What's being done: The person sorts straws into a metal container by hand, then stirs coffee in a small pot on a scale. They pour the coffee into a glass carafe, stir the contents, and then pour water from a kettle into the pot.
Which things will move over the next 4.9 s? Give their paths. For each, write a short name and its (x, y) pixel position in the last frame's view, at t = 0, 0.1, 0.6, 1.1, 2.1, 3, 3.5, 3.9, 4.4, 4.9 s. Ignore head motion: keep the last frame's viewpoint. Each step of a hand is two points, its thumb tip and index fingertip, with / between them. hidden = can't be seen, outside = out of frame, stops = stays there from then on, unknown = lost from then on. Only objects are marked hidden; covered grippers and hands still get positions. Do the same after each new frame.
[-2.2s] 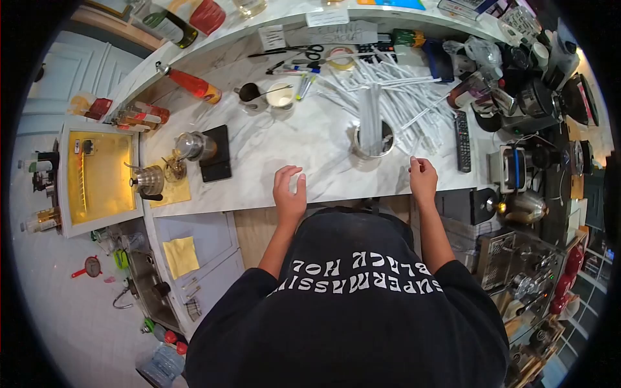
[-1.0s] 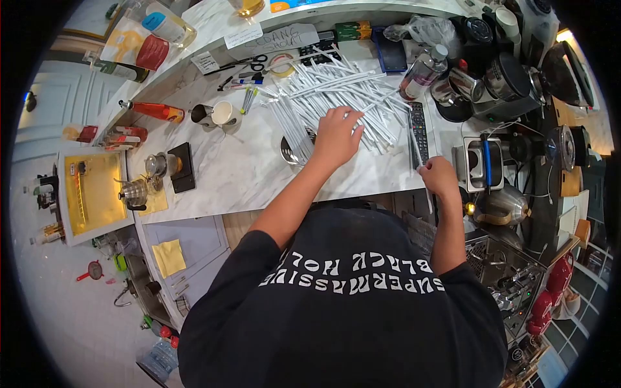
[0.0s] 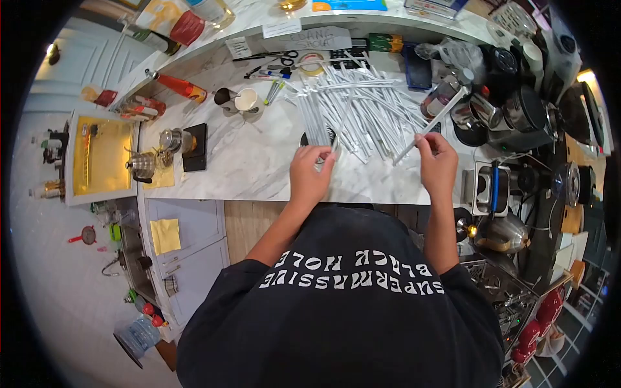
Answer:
perforated metal straw container: (318, 142) (318, 142) (318, 142) (318, 142) (324, 150) (312, 148) (300, 142) stops
white wrapped straw: (431, 125) (405, 119) (326, 118) hidden hidden hidden hidden hidden hidden hidden
white wrapped straw: (338, 131) (311, 113) (276, 120) (303, 121) hidden hidden hidden hidden hidden hidden
white wrapped straw: hidden hidden hidden hidden hidden hidden hidden (358, 126) (392, 152) (385, 121)
white wrapped straw: hidden hidden hidden hidden hidden hidden hidden hidden (333, 128) (325, 111)
left hand: (333, 156)/(329, 151) (315, 155)/(311, 149) (294, 147)/(291, 141) (306, 148)/(301, 138) (315, 145)/(309, 141) (291, 140)/(288, 132) (297, 149)/(285, 140) (322, 149)/(320, 143) (345, 136)/(339, 144) (330, 155)/(326, 158)
right hand: (417, 135)/(420, 137) (392, 133)/(397, 132) (322, 134)/(328, 130) (342, 133)/(349, 125) (366, 127)/(368, 124) (363, 133)/(365, 130) (346, 131)/(352, 129) (360, 135)/(367, 136) (409, 151)/(413, 155) (414, 127)/(416, 127)

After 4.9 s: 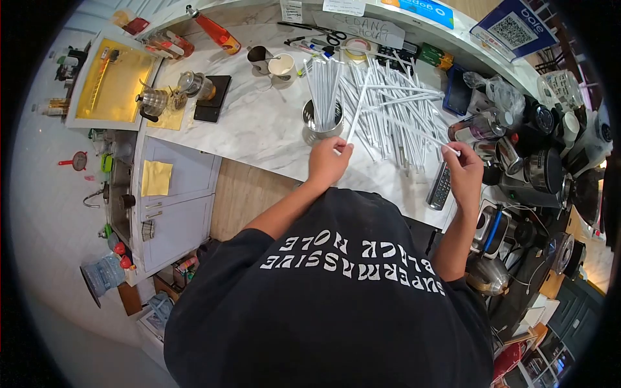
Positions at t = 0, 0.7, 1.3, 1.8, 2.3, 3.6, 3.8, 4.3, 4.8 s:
white wrapped straw: (417, 132) (383, 75) (327, 104) (313, 105) hidden hidden hidden hidden hidden
white wrapped straw: (360, 102) (271, 107) (266, 94) (264, 97) (259, 90) (311, 90) hidden hidden hidden
left hand: (351, 147)/(345, 148) (249, 118)/(243, 117) (248, 91)/(240, 88) (249, 95)/(242, 92) (244, 89)/(236, 87) (310, 93)/(305, 86) (318, 92)/(312, 86) (317, 91)/(313, 82) (291, 128)/(289, 117)
right hand: (443, 148)/(444, 149) (428, 110)/(431, 106) (352, 130)/(360, 128) (336, 122)/(345, 112) (330, 100)/(339, 96) (336, 85)/(341, 87) (336, 94)/(343, 97) (335, 96)/(348, 98) (377, 137)/(384, 138)

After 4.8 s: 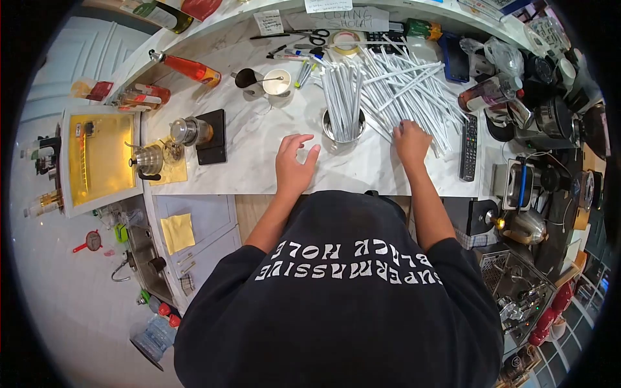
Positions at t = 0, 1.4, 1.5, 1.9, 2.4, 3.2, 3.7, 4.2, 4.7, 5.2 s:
white wrapped straw: hidden (471, 138) (467, 130) (456, 116) (380, 75) hidden hidden hidden hidden hidden
white wrapped straw: hidden (401, 76) (401, 82) (379, 94) (298, 100) hidden hidden hidden hidden hidden
white wrapped straw: hidden hidden hidden hidden hidden hidden (387, 68) (433, 65) (460, 94) (452, 100)
left hand: (318, 149)/(311, 138) (402, 125)/(394, 125) (401, 133)/(394, 133) (395, 152)/(387, 146) (327, 149)/(320, 146) (326, 126)/(318, 111) (314, 142)/(308, 132) (357, 153)/(352, 143) (416, 100)/(409, 93) (413, 112)/(406, 107)
right hand: (396, 129)/(402, 127) (478, 160)/(480, 161) (474, 160)/(475, 159) (457, 149)/(459, 143) (369, 109)/(372, 100) (377, 124)/(383, 118) (380, 94)/(391, 89) (434, 107)/(437, 102) (457, 133)/(458, 131) (458, 133)/(458, 132)

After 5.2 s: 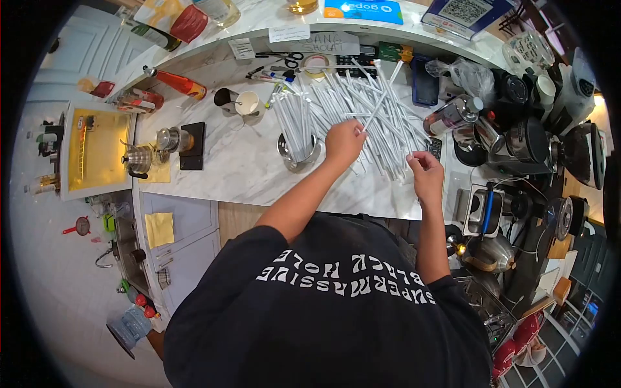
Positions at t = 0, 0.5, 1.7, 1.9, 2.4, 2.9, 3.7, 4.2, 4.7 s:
white wrapped straw: (407, 123) (360, 101) hidden hidden hidden hidden hidden hidden hidden
white wrapped straw: (382, 97) (271, 117) hidden hidden hidden hidden hidden hidden hidden
white wrapped straw: hidden hidden hidden (363, 110) (393, 125) (449, 143) (455, 142) (414, 123) (297, 129)
white wrapped straw: hidden hidden hidden hidden hidden (388, 145) (389, 152) (286, 106) (242, 129)
left hand: (366, 135)/(360, 130) (291, 164)/(285, 161) (274, 167)/(270, 158) (279, 169)/(275, 161) (326, 173)/(321, 163) (392, 141)/(380, 141) (391, 147)/(389, 153) (308, 130)/(298, 130) (252, 138)/(245, 137)
right hand: (409, 157)/(411, 156) (327, 145)/(333, 141) (360, 130)/(365, 119) (354, 119)/(356, 112) (404, 124)/(406, 117) (474, 137)/(474, 128) (492, 145)/(496, 137) (454, 122)/(462, 114) (299, 116)/(303, 101)

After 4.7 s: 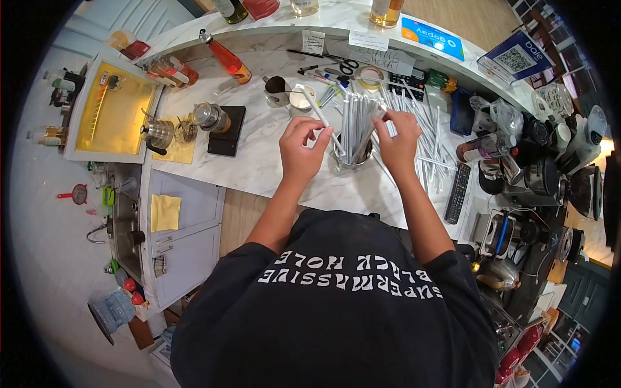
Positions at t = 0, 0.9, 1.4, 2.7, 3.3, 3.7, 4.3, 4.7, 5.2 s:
small round metal lid: (206, 115) (206, 115) (206, 115) (206, 115) (206, 115) (206, 115) (203, 110) (259, 145) (258, 150)
left hand: (331, 130)/(323, 127) (349, 131)/(345, 127) (350, 126)/(344, 123) (298, 223)/(290, 212) (213, 193)/(211, 183) (196, 185)/(198, 176) (190, 187)/(192, 178) (195, 182)/(197, 173) (207, 173)/(209, 163)
right hand: (373, 121)/(381, 108) (359, 129)/(368, 135) (363, 132)/(372, 129) (321, 200)/(325, 188) (238, 165)/(244, 155) (197, 126)/(200, 108) (195, 120)/(201, 101) (250, 153)/(259, 137) (261, 134)/(278, 123)

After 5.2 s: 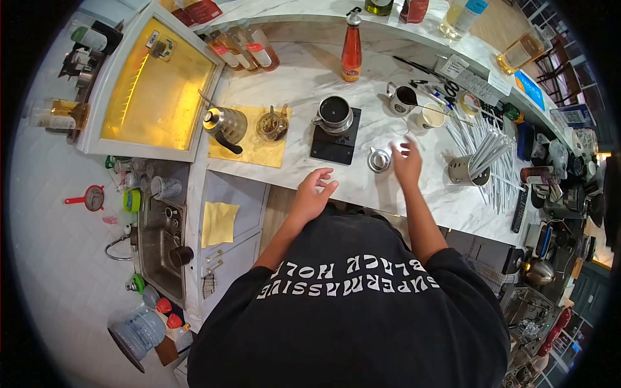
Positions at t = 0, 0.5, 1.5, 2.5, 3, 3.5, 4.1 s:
long metal bar spoon: (440, 112) (436, 108) (402, 130) (359, 128) (359, 123) (354, 129) (355, 130)
left hand: (336, 184)/(331, 171) (349, 177)/(342, 165) (323, 160)/(318, 149) (311, 142)/(311, 126) (304, 151)/(305, 135) (297, 154)/(300, 139) (292, 158)/(295, 143)
right hand: (391, 145)/(405, 136) (439, 107)/(433, 104) (406, 128)/(398, 125) (359, 126)/(354, 125) (353, 123)/(351, 123) (349, 127)/(345, 128) (350, 130)/(346, 129)

